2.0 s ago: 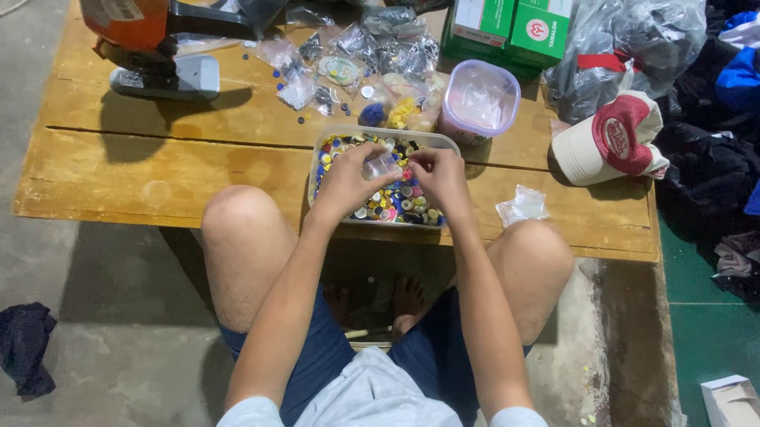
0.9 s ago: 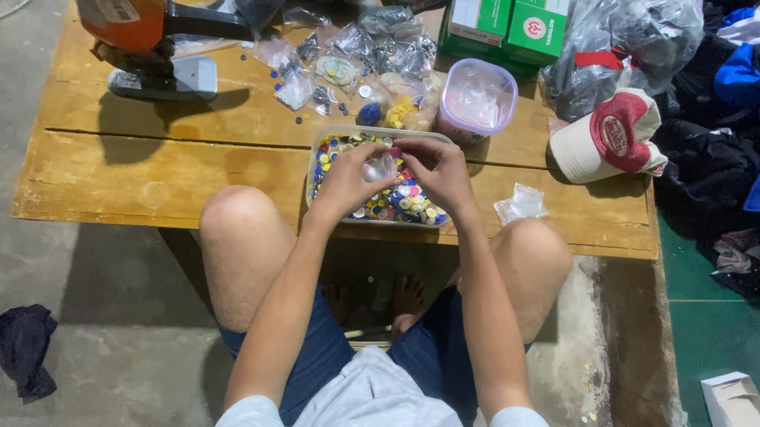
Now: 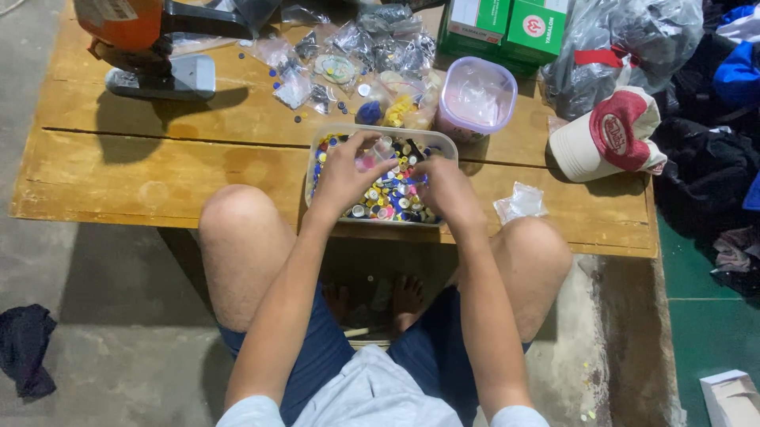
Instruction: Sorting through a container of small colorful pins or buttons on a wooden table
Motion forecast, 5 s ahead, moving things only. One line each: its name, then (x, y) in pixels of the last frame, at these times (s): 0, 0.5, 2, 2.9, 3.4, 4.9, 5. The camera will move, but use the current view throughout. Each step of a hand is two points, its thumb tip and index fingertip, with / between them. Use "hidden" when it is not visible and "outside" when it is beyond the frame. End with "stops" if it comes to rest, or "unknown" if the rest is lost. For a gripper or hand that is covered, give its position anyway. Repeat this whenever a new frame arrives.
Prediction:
small clear plastic bag: (374, 155) (374, 157) (373, 160) (370, 157) (372, 160) (359, 147) (359, 147)
pink button: hidden hidden (404, 168) (393, 151) (387, 148) hidden hidden
left hand: (396, 163)/(381, 135) (397, 167)/(382, 139) (395, 173)/(382, 142) (386, 157)/(384, 142) (394, 173)/(384, 142) (372, 132)/(375, 135) (376, 133)/(379, 137)
right hand: (419, 188)/(410, 181) (412, 196)/(412, 193) (398, 178)/(403, 172) (396, 150)/(393, 136) (389, 148)/(390, 134) (392, 216)/(393, 208) (392, 218)/(391, 210)

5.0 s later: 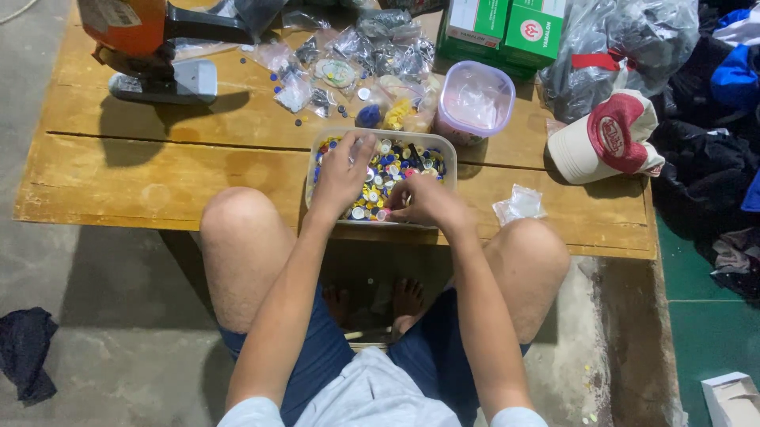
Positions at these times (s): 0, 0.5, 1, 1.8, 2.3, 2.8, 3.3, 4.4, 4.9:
small clear plastic bag: (359, 149) (359, 157) (361, 157) (361, 157) (368, 158) (372, 157) (376, 163) (351, 147) (352, 152)
pink button: (384, 213) (387, 192) (391, 170) (382, 161) (391, 150) (390, 148) (384, 157) hidden hidden
left hand: (375, 135)/(378, 140) (366, 171)/(361, 145) (377, 169)/(372, 147) (381, 166)/(376, 145) (385, 167)/(379, 145) (393, 169)/(387, 143) (396, 178)/(391, 145) (364, 141)/(362, 142) (382, 151)/(366, 141)
right hand: (392, 220)/(390, 212) (386, 195)/(388, 197) (392, 170)/(392, 156) (387, 166)/(385, 159) (393, 151)/(394, 144) (392, 147)/(395, 142) (388, 151)/(389, 147) (390, 182)/(386, 176) (404, 180)/(401, 173)

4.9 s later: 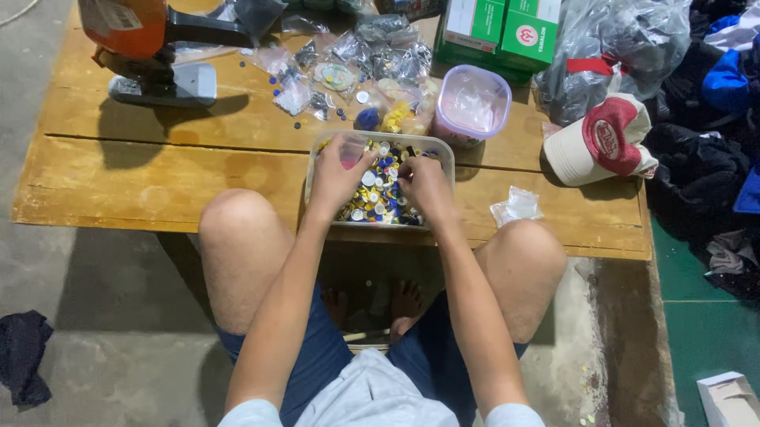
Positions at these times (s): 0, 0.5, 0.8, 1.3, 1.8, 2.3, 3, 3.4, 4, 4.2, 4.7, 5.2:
small clear plastic bag: (351, 153) (352, 153) (353, 153) (352, 153) (351, 158) (357, 160) (359, 157) (359, 155) (369, 160) (371, 156) (341, 156) (316, 144)
left hand: (381, 152)/(365, 142) (382, 153)/(367, 148) (380, 152)/(366, 145) (380, 151)/(366, 143) (371, 177)/(359, 158) (374, 177)/(363, 158) (379, 164)/(375, 147) (383, 159)/(375, 150) (390, 170)/(384, 149) (389, 164)/(377, 140) (344, 155)/(347, 159) (319, 132)/(332, 134)
right hand: (403, 181)/(400, 174) (402, 182)/(400, 173) (402, 181)/(400, 172) (402, 183)/(400, 174) (391, 179)/(394, 171) (394, 179)/(390, 172) (383, 171)/(386, 161) (380, 166)/(380, 155) (388, 154)/(383, 143) (394, 147)/(385, 130) (366, 200)/(362, 192) (343, 205)/(339, 197)

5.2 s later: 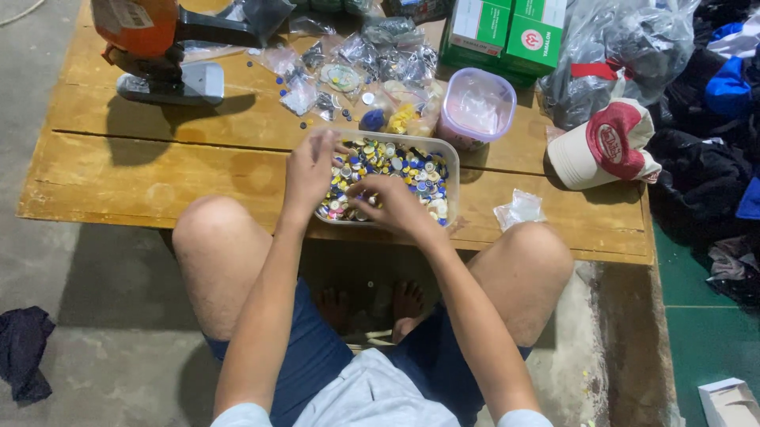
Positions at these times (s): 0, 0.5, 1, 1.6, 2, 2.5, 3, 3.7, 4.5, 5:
small clear plastic bag: (324, 145) (323, 147) (347, 166) (346, 166) (334, 156) (346, 156) (368, 169) (360, 152) (362, 154) (345, 154)
pink button: hidden hidden hidden (356, 177) (352, 160) (376, 158) (402, 142) hidden hidden hidden
left hand: (327, 133)/(340, 134) (335, 137)/(340, 140) (360, 178)/(358, 159) (353, 183)/(352, 170) (348, 158)/(348, 150) (373, 158)/(369, 150) (370, 136)/(391, 160) (363, 138)/(374, 151) (367, 140)/(370, 162) (356, 146)/(352, 159)
right hand: (349, 206)/(346, 198) (338, 207)/(336, 204) (372, 177)/(369, 170) (368, 193)/(365, 181) (355, 206)/(350, 193) (371, 164)/(373, 151) (406, 141)/(407, 134) (395, 170)/(393, 167) (389, 181)/(392, 169) (402, 175)/(409, 160)

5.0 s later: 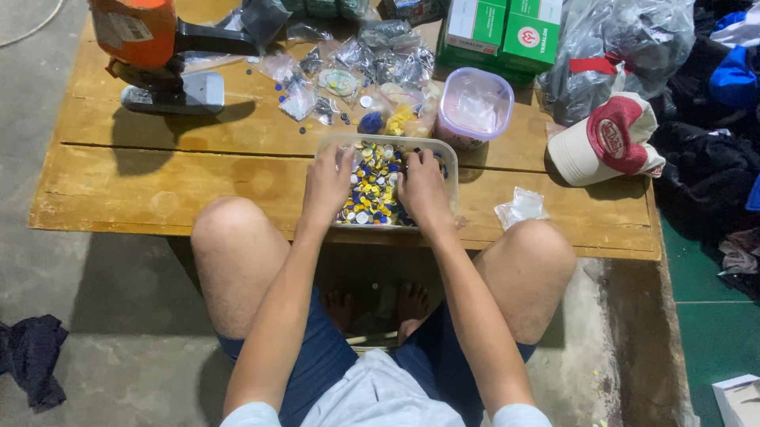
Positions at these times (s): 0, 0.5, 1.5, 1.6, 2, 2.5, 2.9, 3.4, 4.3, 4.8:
small clear plastic bag: (342, 155) (370, 177) (353, 175) (353, 172) (352, 165) (351, 160) (335, 153) (310, 153) (328, 159) (341, 163)
pink button: hidden hidden (389, 180) (392, 178) (381, 172) (384, 163) (371, 164) hidden hidden hidden
left hand: (352, 148)/(349, 161) (370, 155)/(382, 166) (357, 196)/(356, 179) (355, 191)/(355, 178) (371, 174)/(370, 164) (375, 168)/(372, 157) (354, 154)/(350, 146) (331, 149)/(332, 147) (350, 160)/(343, 154) (364, 171)/(348, 166)
right hand: (400, 175)/(407, 160) (395, 172)/(391, 165) (394, 184)/(388, 174) (395, 184)/(389, 174) (387, 181)/(386, 169) (386, 170)/(386, 161) (365, 170)/(367, 155) (336, 216)/(339, 213) (343, 171)/(340, 174) (400, 148)/(394, 161)

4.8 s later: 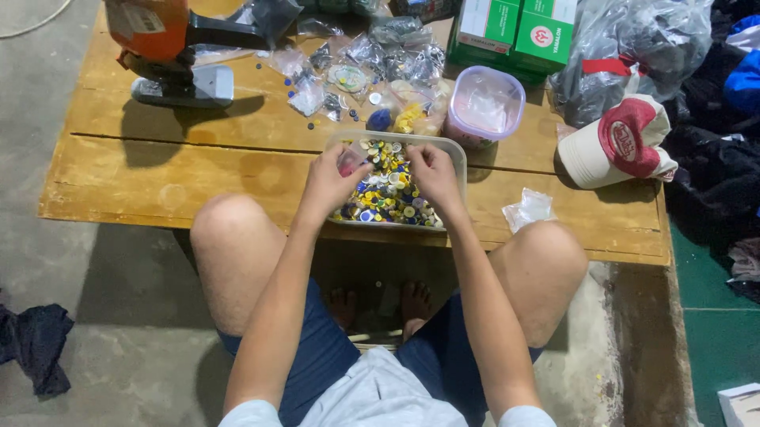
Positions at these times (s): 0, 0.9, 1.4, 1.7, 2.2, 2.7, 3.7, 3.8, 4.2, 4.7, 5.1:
small clear plastic bag: (350, 161) (372, 182) (373, 178) (373, 178) (368, 175) (370, 189) (381, 181) (383, 180) (383, 174) (382, 171) (335, 145)
pink button: hidden hidden hidden hidden hidden hidden (416, 165) (412, 162) (395, 165) hidden hidden
left hand: (373, 170)/(357, 164) (382, 196)/(377, 188) (384, 191)/(378, 182) (384, 192)/(377, 184) (378, 191)/(374, 183) (383, 202)/(374, 197) (398, 189)/(387, 192) (399, 189)/(386, 194) (399, 180)/(382, 189) (401, 178)/(398, 169) (349, 136)/(355, 151)
right hand: (410, 147)/(404, 160) (397, 192)/(403, 205) (400, 193)/(401, 206) (400, 193)/(401, 207) (393, 204)/(400, 205) (389, 228)/(385, 224) (420, 174)/(402, 152) (412, 168)/(397, 152) (405, 167)/(384, 145) (392, 162)/(387, 138) (418, 172)/(421, 160)

